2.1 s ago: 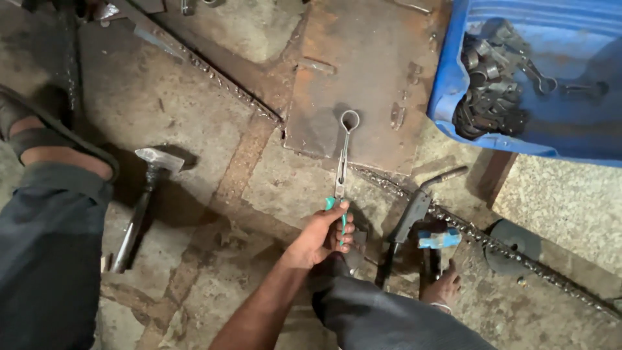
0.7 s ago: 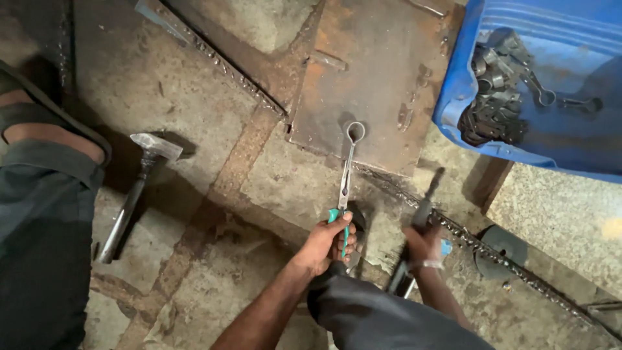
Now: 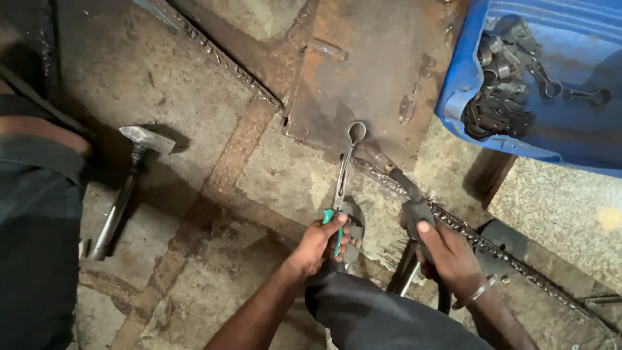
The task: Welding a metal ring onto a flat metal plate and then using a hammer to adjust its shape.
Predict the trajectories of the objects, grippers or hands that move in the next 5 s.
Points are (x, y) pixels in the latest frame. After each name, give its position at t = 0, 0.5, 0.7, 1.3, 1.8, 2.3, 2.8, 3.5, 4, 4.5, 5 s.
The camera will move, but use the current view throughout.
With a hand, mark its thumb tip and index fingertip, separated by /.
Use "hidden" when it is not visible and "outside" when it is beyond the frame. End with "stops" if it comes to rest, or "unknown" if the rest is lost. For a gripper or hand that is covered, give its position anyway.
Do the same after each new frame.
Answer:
green-handled pliers: (338, 203) (337, 204) (337, 203) (336, 205) (335, 206) (335, 206) (332, 199) (289, 166) stops
welding torch: (418, 216) (408, 215) (406, 214) (403, 212) (399, 212) (401, 214) (431, 211) (432, 212) (416, 209) (406, 205) (405, 205)
left hand: (345, 216)/(344, 231) (343, 216)/(342, 232) (344, 216)/(342, 232) (343, 218)/(342, 232) (342, 219)/(342, 235) (342, 220)/(343, 234) (338, 210)/(338, 224) (270, 175)/(263, 168) (270, 172)/(262, 167) (272, 179)/(262, 167) (272, 183)/(262, 168)
right hand: (426, 226)/(418, 241) (414, 223)/(412, 241) (412, 223)/(409, 243) (411, 223)/(406, 240) (408, 223)/(404, 241) (410, 223)/(400, 234) (435, 221)/(419, 234) (424, 228)/(425, 243) (415, 223)/(420, 244) (408, 220)/(409, 239) (407, 221)/(409, 240)

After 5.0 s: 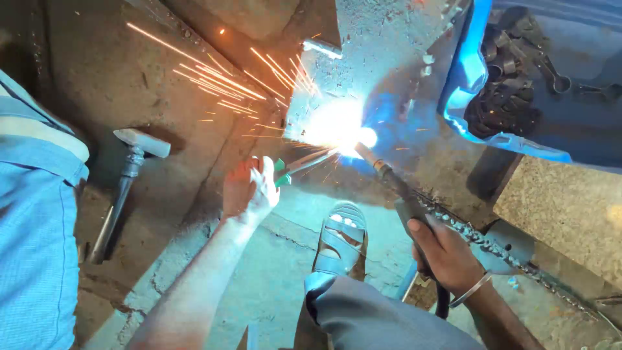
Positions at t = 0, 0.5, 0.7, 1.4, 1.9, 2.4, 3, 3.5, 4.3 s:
green-handled pliers: (291, 168) (290, 169) (289, 167) (294, 167) (295, 165) (290, 166) (225, 46) (233, 145) (324, 194)
welding torch: (411, 212) (408, 211) (407, 210) (437, 213) (434, 210) (415, 202) stops
metal ring clamp: (363, 140) (360, 139) (357, 138) (365, 141) (391, 141) (395, 128) (278, 19) outside outside
left hand: (275, 184)/(264, 169) (275, 178)/(263, 169) (275, 180)/(262, 169) (272, 173)/(265, 167) (273, 177)/(266, 167) (275, 183)/(262, 168) (242, 72)/(239, 78) (252, 160)/(252, 149) (327, 222)/(336, 217)
right hand: (413, 223)/(416, 243) (412, 223)/(416, 244) (411, 222)/(415, 242) (434, 224)/(423, 230) (400, 223)/(428, 213) (325, 224)/(336, 201) (313, 212)/(322, 189) (319, 221)/(328, 200) (486, 78)/(499, 77)

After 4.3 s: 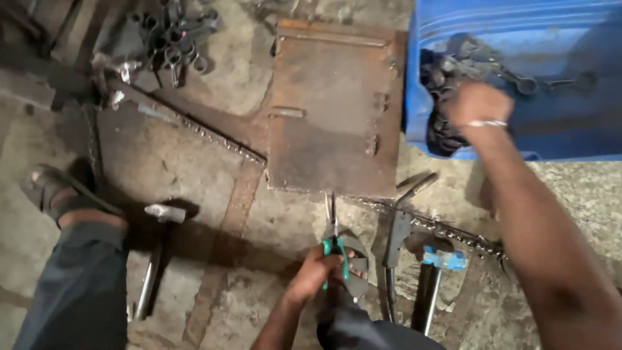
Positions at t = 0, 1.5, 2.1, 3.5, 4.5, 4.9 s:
green-handled pliers: (332, 231) (343, 240) (346, 236) (350, 239) (347, 236) (352, 239)
blue-headed hammer: (440, 272) (440, 272) (440, 272) (447, 274) (443, 245) (376, 214)
left hand: (339, 257)/(349, 251) (346, 270)/(351, 256) (344, 262)/(352, 250) (355, 246)/(357, 264) (356, 245)/(358, 262) (361, 246)/(362, 261)
right hand: (455, 99)/(468, 96) (339, 186)/(355, 186) (341, 189)/(355, 189) (438, 294)/(465, 287) (445, 281)/(447, 283) (423, 230)/(417, 215)

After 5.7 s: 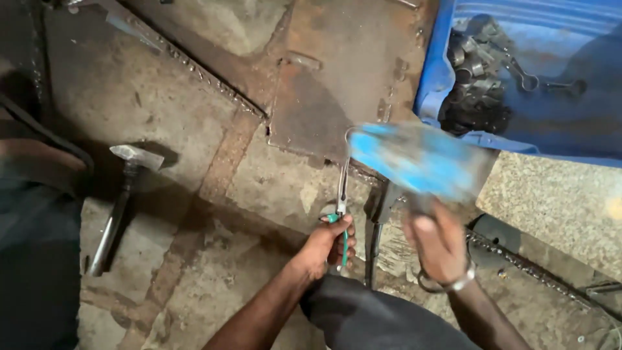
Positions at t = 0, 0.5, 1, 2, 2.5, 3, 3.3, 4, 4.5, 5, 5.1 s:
green-handled pliers: (341, 208) (338, 205) (342, 208) (317, 196) (321, 202) (340, 209) (342, 213) stops
welding torch: (386, 204) (386, 204) (386, 204) (386, 204) (386, 204) (386, 204) (400, 185) (421, 224) (387, 219) stops
blue-headed hammer: (420, 173) (414, 147) (403, 134) (407, 173) (391, 147) (444, 209) (445, 200) stops
left hand: (349, 217)/(348, 235) (350, 215)/(347, 231) (352, 218)/(350, 233) (321, 208)/(315, 226) (328, 212)/(320, 229) (345, 220)/(345, 238) (348, 221)/(350, 239) (350, 223)/(351, 241) stops
right hand: (410, 215)/(403, 213) (417, 197)/(410, 206) (401, 175)/(404, 190) (403, 200)/(404, 189) (391, 186)/(392, 193) (434, 242)/(449, 242) (378, 197)/(412, 190) (434, 248)/(426, 254) (410, 239)/(407, 262) (406, 237)/(399, 251) (405, 238)/(399, 252)

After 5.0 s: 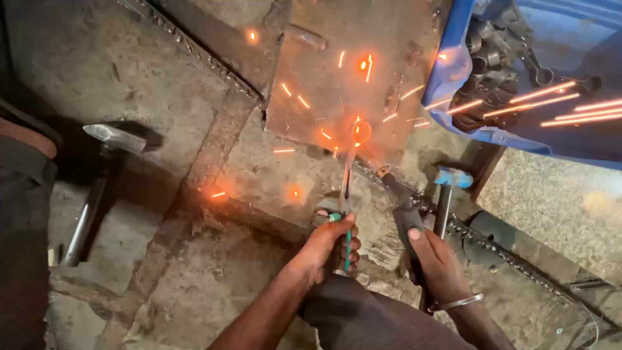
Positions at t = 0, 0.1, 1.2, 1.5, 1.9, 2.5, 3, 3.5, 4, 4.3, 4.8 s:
green-handled pliers: (345, 206) (345, 206) (344, 207) (346, 207) (346, 208) (347, 207) (317, 184) (282, 160) (302, 171) (317, 186) (319, 187)
welding torch: (409, 225) (408, 224) (407, 224) (407, 224) (407, 223) (421, 202) (400, 203) stops
metal ring clamp: (359, 136) (359, 137) (359, 137) (358, 137) (358, 138) (366, 139) (342, 113) (341, 111) (360, 119) (363, 124) (363, 124)
left hand: (353, 217)/(352, 235) (352, 216)/(352, 235) (352, 216)/(352, 236) (353, 216)/(353, 237) (353, 215)/(354, 236) (354, 218)/(353, 235) (326, 196)/(322, 212) (283, 174)/(266, 169) (305, 188)/(284, 178) (316, 197)/(306, 205) (312, 196)/(314, 209)
right hand: (413, 231)/(404, 244) (413, 232)/(404, 244) (415, 230)/(404, 246) (415, 230)/(407, 250) (416, 229)/(403, 242) (400, 216)/(422, 214) (430, 220)/(455, 217) (432, 217)/(450, 219) (406, 215)/(434, 207) (342, 215)/(345, 202) (313, 218)/(312, 219)

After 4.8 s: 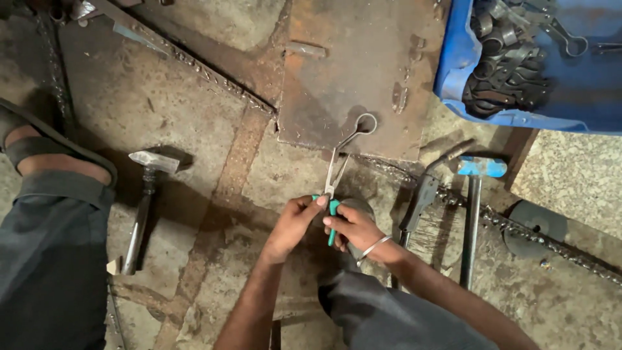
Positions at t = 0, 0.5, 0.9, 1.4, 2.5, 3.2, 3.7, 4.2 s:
green-handled pliers: (329, 191) (333, 187) (338, 189) (339, 187) (323, 177) (250, 90) (249, 87) (254, 88)
blue-headed hammer: (478, 181) (478, 181) (478, 181) (478, 181) (478, 181) (435, 196) (350, 25) (351, 24)
metal ring clamp: (362, 127) (362, 127) (363, 124) (362, 123) (349, 109) (299, 35) (289, 41) (292, 41)
left hand: (322, 199)/(327, 212) (326, 196)/(329, 207) (337, 206)/(340, 205) (336, 205)/(342, 205) (326, 195)/(327, 205) (251, 114)/(236, 121) (248, 113)/(233, 117) (249, 113)/(236, 116)
right hand: (327, 220)/(328, 222) (329, 217)/(329, 220) (334, 217)/(332, 220) (333, 217)/(332, 216) (432, 230)/(449, 221) (413, 257)/(419, 258) (365, 126)/(366, 131) (375, 116)/(375, 126)

